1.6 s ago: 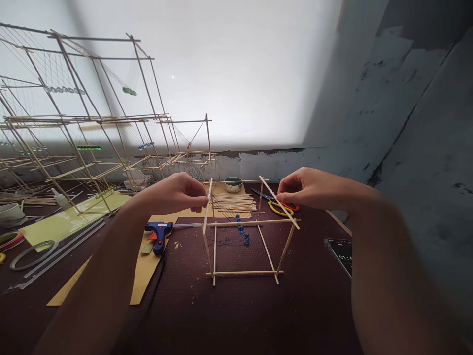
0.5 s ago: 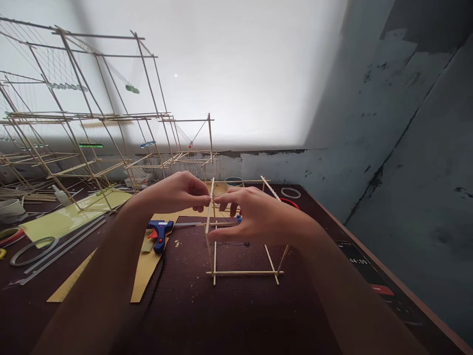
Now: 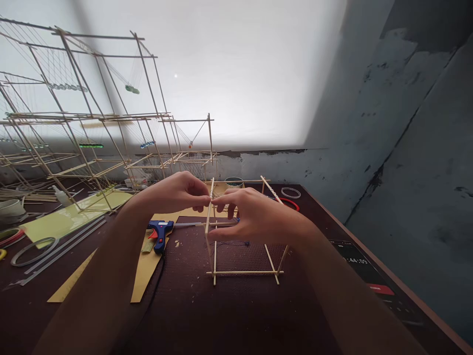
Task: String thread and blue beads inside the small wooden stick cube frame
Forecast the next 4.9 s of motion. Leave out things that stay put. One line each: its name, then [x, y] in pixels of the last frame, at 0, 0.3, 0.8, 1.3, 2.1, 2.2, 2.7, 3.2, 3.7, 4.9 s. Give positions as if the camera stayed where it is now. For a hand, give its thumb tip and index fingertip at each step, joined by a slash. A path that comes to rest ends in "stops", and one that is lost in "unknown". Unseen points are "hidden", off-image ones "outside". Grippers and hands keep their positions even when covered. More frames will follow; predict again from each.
blue hot glue gun: [160, 230] [160, 230] [160, 230] [160, 230] [160, 230] [160, 230] [160, 230] [160, 230] [158, 229] [135, 201]
left hand: [213, 201]/[207, 211] [214, 201]/[208, 211] [214, 201]/[208, 211] [213, 202]/[208, 211] [213, 202]/[207, 211] [212, 201]/[205, 211] [216, 196]/[208, 206] [171, 195]/[162, 208] [163, 242]/[153, 252] [132, 216]/[138, 225]

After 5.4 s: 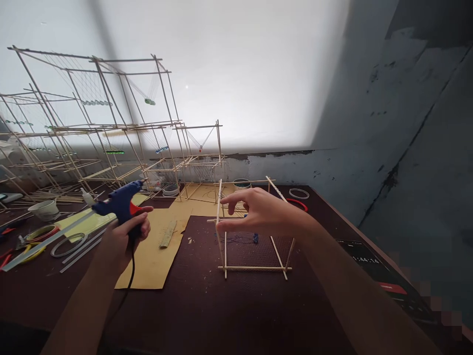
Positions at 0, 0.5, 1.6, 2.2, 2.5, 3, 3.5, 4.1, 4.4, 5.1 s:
blue hot glue gun: [122, 202] [174, 205] [182, 211] [182, 211] [181, 212] [182, 212] [182, 212] [180, 214] [180, 214] [157, 224]
left hand: [151, 212]/[151, 209] [190, 213]/[189, 216] [192, 215]/[192, 226] [195, 216]/[194, 228] [194, 217]/[194, 229] [195, 217]/[194, 230] [194, 219]/[193, 230] [193, 219]/[191, 233] [192, 219]/[189, 233] [161, 225]/[154, 234]

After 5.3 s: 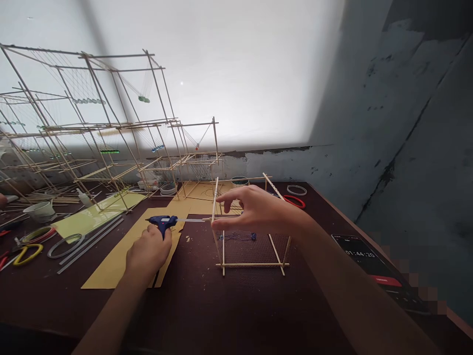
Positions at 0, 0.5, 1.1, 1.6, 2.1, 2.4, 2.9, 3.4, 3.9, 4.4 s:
blue hot glue gun: [163, 224] [178, 228] [174, 229] stops
left hand: [167, 228]/[157, 234] [182, 228]/[173, 235] [206, 197]/[213, 194] [208, 196]/[209, 199] [206, 198]/[207, 203] [207, 202]/[210, 206] [211, 205]/[212, 207] [212, 208]/[215, 207] [210, 210]/[214, 207] [222, 236]/[228, 224]
right hand: [220, 226]/[214, 202] [218, 227]/[214, 202] [215, 227]/[212, 206] [217, 227]/[214, 207] [217, 227]/[213, 205] [216, 227]/[212, 206] [214, 228]/[217, 217] [214, 228]/[215, 216] [216, 226]/[214, 214] [218, 226]/[214, 201]

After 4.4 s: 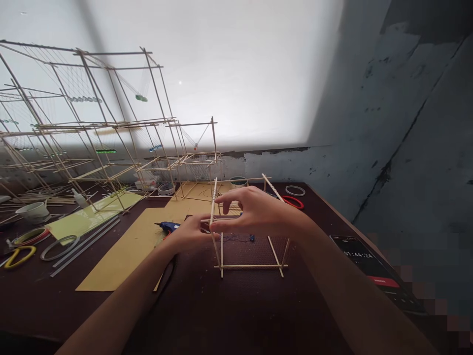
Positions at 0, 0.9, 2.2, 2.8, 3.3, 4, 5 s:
thread with blue beads: [251, 238] [243, 227] [246, 226] stops
left hand: [220, 237]/[226, 225] [230, 225]/[231, 224] [243, 223]/[242, 222] [228, 219]/[228, 216] [207, 198]/[212, 206] [216, 198]/[216, 206] [217, 201]/[218, 209]
right hand: [217, 228]/[213, 202] [243, 189]/[242, 189] [281, 190]/[283, 195] [283, 195]/[288, 202] [290, 196]/[292, 202] stops

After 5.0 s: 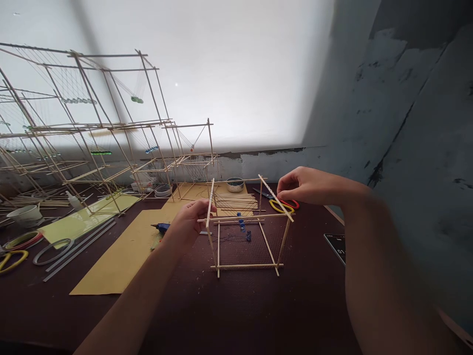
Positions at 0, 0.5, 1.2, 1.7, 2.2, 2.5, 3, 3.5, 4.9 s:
left hand: [213, 201]/[214, 209] [213, 201]/[214, 209] [212, 203]/[212, 208] [212, 203]/[212, 206] [212, 204]/[213, 206] [213, 204]/[213, 207] [166, 209]/[175, 211] [258, 258]/[251, 229] [258, 256]/[253, 225]

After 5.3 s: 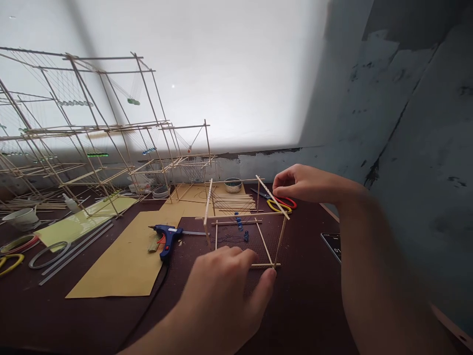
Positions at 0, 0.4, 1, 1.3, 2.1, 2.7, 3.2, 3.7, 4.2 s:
blue hot glue gun: [168, 235] [168, 235] [163, 251] [162, 255] [162, 238] [162, 227] [107, 273] [215, 241] [370, 194]
thread with blue beads: [241, 226] [237, 225] [229, 228] [227, 229] [228, 228] [230, 229] [230, 229] [232, 231] [234, 227]
left hand: [272, 273]/[265, 268] [235, 191]/[235, 184] [228, 192]/[228, 198] [227, 197]/[228, 203] [228, 196]/[231, 204] [226, 190]/[224, 198] [221, 186]/[218, 194] [225, 192]/[220, 202] [231, 197]/[233, 204]
right hand: [277, 195]/[281, 201] [243, 180]/[245, 182] [188, 237]/[189, 247] [161, 269]/[168, 259] [157, 255]/[151, 237] [146, 251]/[146, 231] [96, 324]/[95, 304] unknown

